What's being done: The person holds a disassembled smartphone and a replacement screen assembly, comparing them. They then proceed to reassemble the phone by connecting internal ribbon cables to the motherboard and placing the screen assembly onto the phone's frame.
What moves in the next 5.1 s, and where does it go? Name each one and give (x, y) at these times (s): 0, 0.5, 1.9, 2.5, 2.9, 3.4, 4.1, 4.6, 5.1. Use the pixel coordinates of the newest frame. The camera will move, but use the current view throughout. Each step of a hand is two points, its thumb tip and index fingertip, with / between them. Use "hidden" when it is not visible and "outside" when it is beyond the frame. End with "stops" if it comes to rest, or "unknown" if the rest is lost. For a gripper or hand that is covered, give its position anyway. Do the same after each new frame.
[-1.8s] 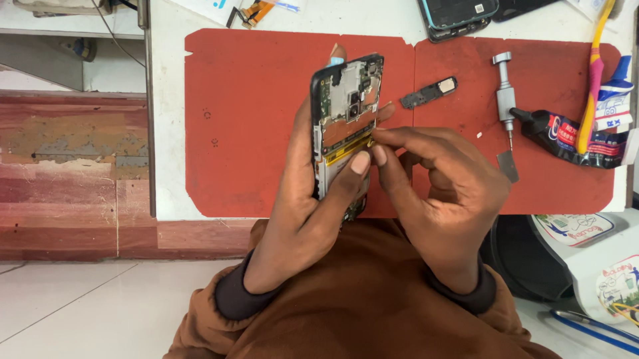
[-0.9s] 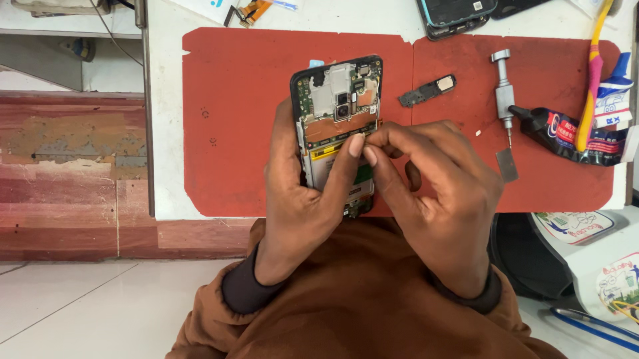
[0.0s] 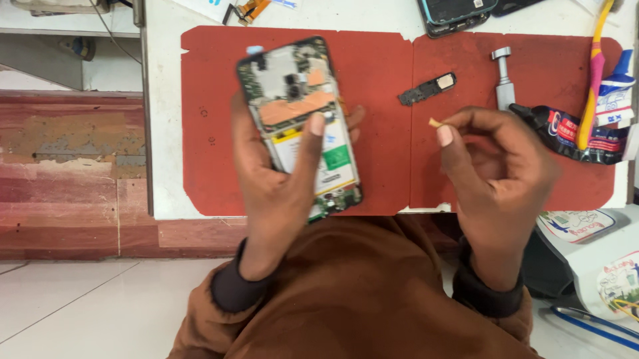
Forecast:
opened smartphone with new screen: (300, 130) (307, 132) (354, 155) (358, 154) (360, 155) (360, 153) (366, 153) (359, 151) (364, 152)
small yellow tape piece: (435, 123) (430, 140) stops
left hand: (320, 119)/(294, 85) (326, 119)/(304, 89) (368, 170)/(346, 99) (372, 171)/(349, 111) (373, 173)/(352, 112) (377, 175)/(348, 103) (378, 179)/(355, 112) (376, 173)/(346, 104) (376, 178)/(349, 109)
right hand: (441, 129)/(446, 123) (462, 181)/(438, 154) (389, 153)/(388, 125) (389, 150)/(385, 124) (390, 151)/(386, 126) (394, 152)/(389, 123) (399, 154)/(394, 124) stops

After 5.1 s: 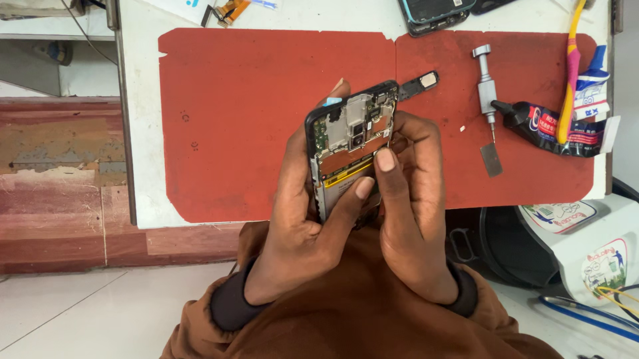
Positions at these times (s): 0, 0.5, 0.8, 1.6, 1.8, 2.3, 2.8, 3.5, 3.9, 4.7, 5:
opened smartphone with new screen: (350, 157) (350, 156) (346, 156) (321, 140) (321, 174) (315, 243) (271, 222) (315, 174) (317, 171) stops
left hand: (363, 183)/(333, 113) (365, 180)/(333, 108) (364, 175)/(328, 99) (314, 178)/(284, 81) (269, 202)/(264, 63) (241, 294)/(325, 227) (246, 239)/(282, 177) (351, 181)/(346, 126) (352, 168)/(345, 119) (356, 173)/(348, 125) (354, 174)/(348, 126)
right hand: (387, 156)/(380, 127) (388, 153)/(377, 124) (384, 152)/(378, 124) (373, 185)/(358, 165) (386, 206)/(354, 204) (390, 246)/(374, 251) (372, 200)/(362, 202) (376, 196)/(367, 184) stops

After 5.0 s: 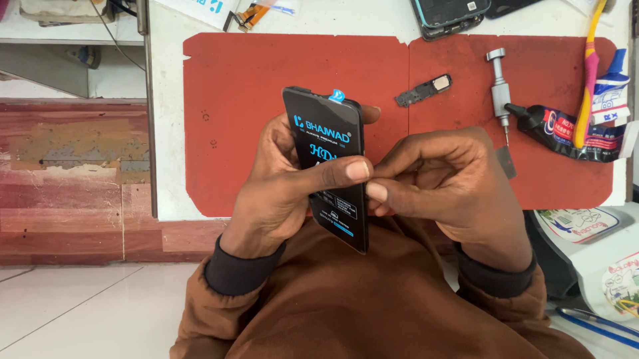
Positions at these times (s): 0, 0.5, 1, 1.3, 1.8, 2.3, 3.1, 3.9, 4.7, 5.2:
left hand: (361, 167)/(355, 124) (365, 171)/(359, 127) (368, 171)/(366, 124) (370, 173)/(367, 125) (365, 165)/(361, 121) (367, 162)/(364, 112) (358, 169)/(358, 125) (357, 169)/(356, 133) (359, 166)/(357, 115) (358, 161)/(360, 111)
right hand: (377, 188)/(376, 182) (380, 192)/(381, 187) (381, 195)/(384, 190) (382, 197)/(386, 192) (377, 189)/(384, 183) (377, 183)/(379, 179) (370, 193)/(375, 186) (370, 192)/(376, 185) (367, 189)/(373, 184) (366, 184)/(371, 180)

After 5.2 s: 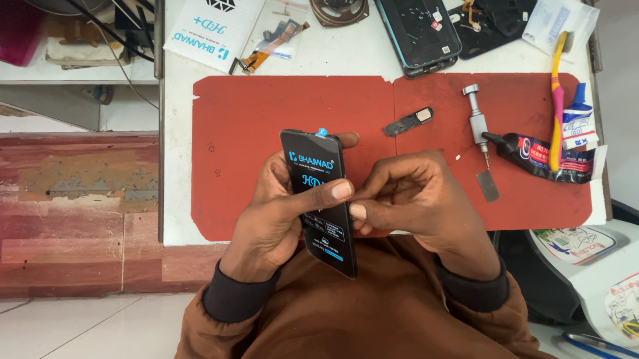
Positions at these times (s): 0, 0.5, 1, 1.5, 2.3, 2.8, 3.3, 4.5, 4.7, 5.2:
opened smartphone with new screen: (319, 199) (319, 199) (320, 199) (320, 199) (319, 198) (319, 199) (319, 197) (376, 155) (376, 163) (371, 168)
left hand: (346, 188)/(349, 144) (344, 184)/(342, 147) (347, 185)/(348, 144) (346, 184)/(345, 147) (346, 183)/(346, 136) (345, 181)/(345, 139) (343, 179)/(332, 168) (323, 158)/(344, 125) (340, 168)/(350, 145) (344, 174)/(347, 157)
right hand: (357, 208)/(361, 204) (358, 206)/(362, 202) (359, 205)/(363, 201) (359, 204)/(362, 200) (357, 203)/(360, 201) (357, 203)/(360, 201) (358, 201)/(362, 199) (387, 180)/(380, 139) (387, 183)/(375, 143) (383, 188)/(372, 149)

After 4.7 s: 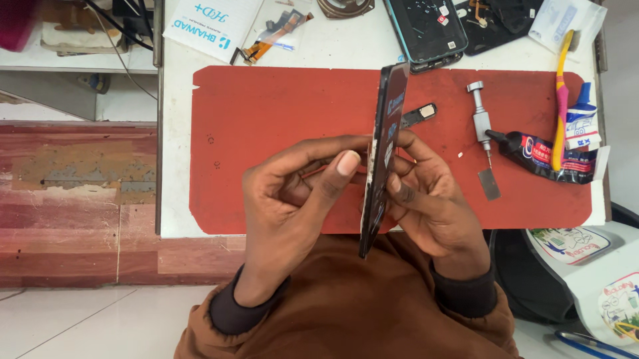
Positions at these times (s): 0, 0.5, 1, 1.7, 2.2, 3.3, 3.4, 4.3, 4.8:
opened smartphone with new screen: (383, 157) (378, 162) (372, 160) (375, 159) (378, 163) (378, 162) (378, 162) (368, 136) (364, 126)
left hand: (348, 161)/(359, 138) (351, 167)/(355, 150) (338, 169)/(341, 155) (346, 171)/(345, 155) (357, 174)/(354, 150) (349, 175)/(349, 159) (348, 172)/(350, 158) (312, 108)/(313, 77) (303, 110)/(313, 84)
right hand: (393, 178)/(381, 137) (388, 183)/(378, 143) (384, 180)/(376, 141) (387, 179)/(379, 142) (391, 181)/(378, 142) (387, 183)/(379, 145) (386, 183)/(379, 146) (389, 150)/(370, 129) (391, 137)/(373, 121)

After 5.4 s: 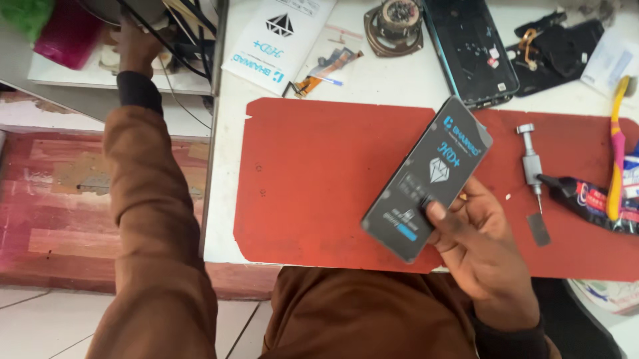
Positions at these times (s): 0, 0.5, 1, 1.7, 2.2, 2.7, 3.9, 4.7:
opened smartphone with new screen: (427, 179) (500, 164) (529, 160) (473, 187) (512, 174) (412, 191) (335, 220) (343, 221)
white charging cable: (175, 97) (176, 77) (180, 87) (170, 97) (170, 156) (211, 190) (202, 173) (202, 173)
small clear plastic bag: (334, 60) (334, 60) (334, 60) (334, 60) (334, 60) (334, 60) (341, 45) (415, 115)
left hand: (171, 19)/outside (183, 81)/(169, 76) (204, 158)/(197, 154) (195, 184)/(196, 177) (248, 242)/(247, 221) (407, 298)/(380, 138) (273, 175)/(345, 150) (274, 180)/(355, 153)
right hand: (438, 202)/(428, 173) (523, 178)/(473, 143) (553, 185)/(494, 151) (454, 224)/(474, 170) (488, 211)/(519, 181) (429, 230)/(430, 203) (347, 58)/(351, 22) (331, 86)/(314, 77)

